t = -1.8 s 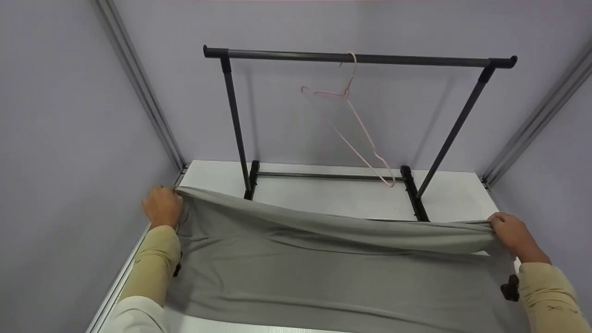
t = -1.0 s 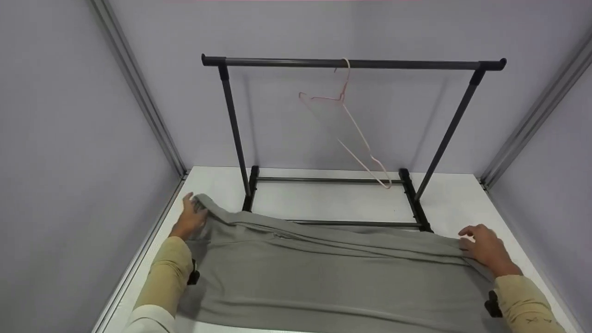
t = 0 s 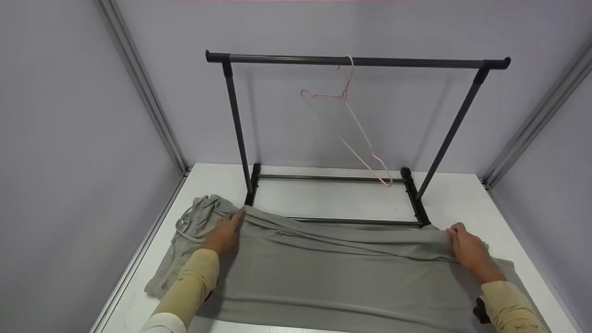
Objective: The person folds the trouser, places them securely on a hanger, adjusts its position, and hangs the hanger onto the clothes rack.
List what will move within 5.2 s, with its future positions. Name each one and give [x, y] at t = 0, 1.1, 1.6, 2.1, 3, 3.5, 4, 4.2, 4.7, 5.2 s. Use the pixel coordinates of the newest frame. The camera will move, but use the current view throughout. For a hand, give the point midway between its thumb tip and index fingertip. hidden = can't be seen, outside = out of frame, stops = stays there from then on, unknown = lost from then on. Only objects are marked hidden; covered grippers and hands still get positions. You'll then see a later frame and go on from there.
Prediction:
left hand: [241, 220] [264, 215] [264, 190] [293, 226] [304, 241] [300, 247] [308, 251] [308, 253] [305, 252] [299, 238]
right hand: [449, 233] [453, 235] [455, 212] [462, 237] [501, 212] unknown

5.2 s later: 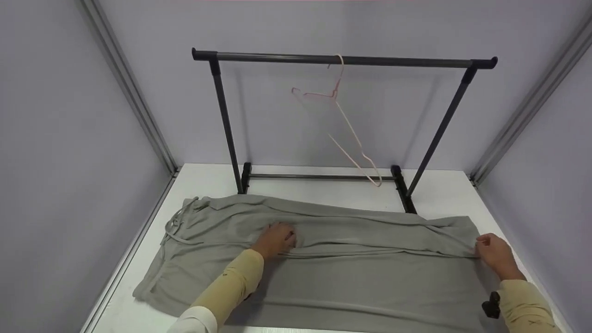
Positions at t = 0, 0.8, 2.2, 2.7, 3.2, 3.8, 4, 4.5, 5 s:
left hand: [291, 238] [222, 217] [224, 213] [216, 207] [214, 240] stops
right hand: [474, 238] [426, 223] [424, 208] [417, 222] [439, 255] stops

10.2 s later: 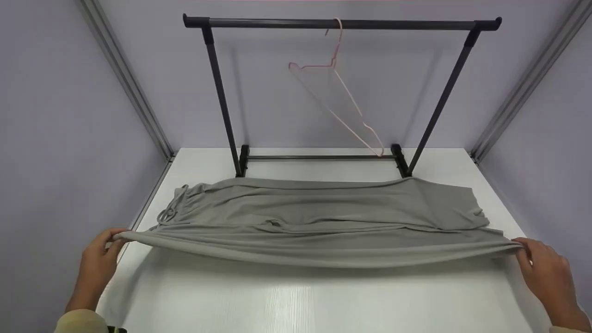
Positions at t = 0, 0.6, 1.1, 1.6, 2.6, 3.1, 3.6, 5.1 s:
grey trousers: [326, 233] [324, 238] [322, 233] [323, 220] [321, 206] [321, 212] [321, 212] [322, 244]
left hand: [125, 235] [98, 231] [95, 209] [117, 182] [134, 178] [164, 181] [164, 222] [140, 244]
right hand: [519, 247] [555, 232] [536, 216] [521, 192] [484, 159] unknown

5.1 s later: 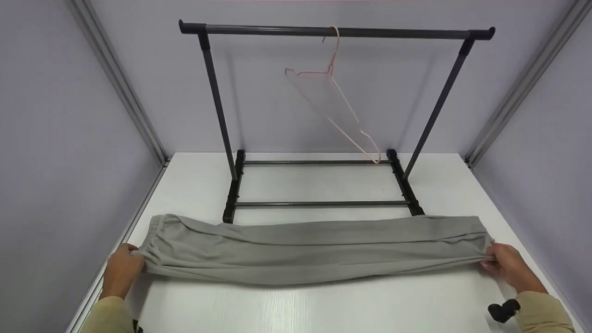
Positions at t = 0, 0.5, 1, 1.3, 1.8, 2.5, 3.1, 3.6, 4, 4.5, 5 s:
left hand: [133, 252] [159, 240] [212, 231] [205, 223] [204, 220] [179, 234] [182, 236] [182, 235] [181, 237] [162, 236] [140, 262]

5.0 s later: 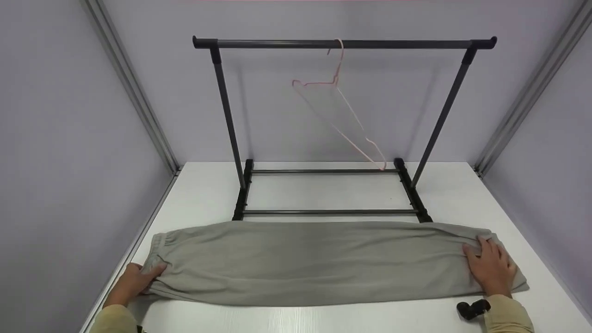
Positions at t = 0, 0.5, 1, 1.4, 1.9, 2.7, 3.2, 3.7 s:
grey trousers: [330, 264] [330, 263] [331, 264] [331, 264] [331, 263] [355, 247] [376, 255] [383, 253]
left hand: [150, 268] [155, 275] [151, 263] [152, 256] [157, 239] [279, 220] [337, 237] [326, 255]
right hand: [472, 241] [472, 241] [473, 242] [473, 242] [455, 235] [325, 243] [330, 230] [337, 236]

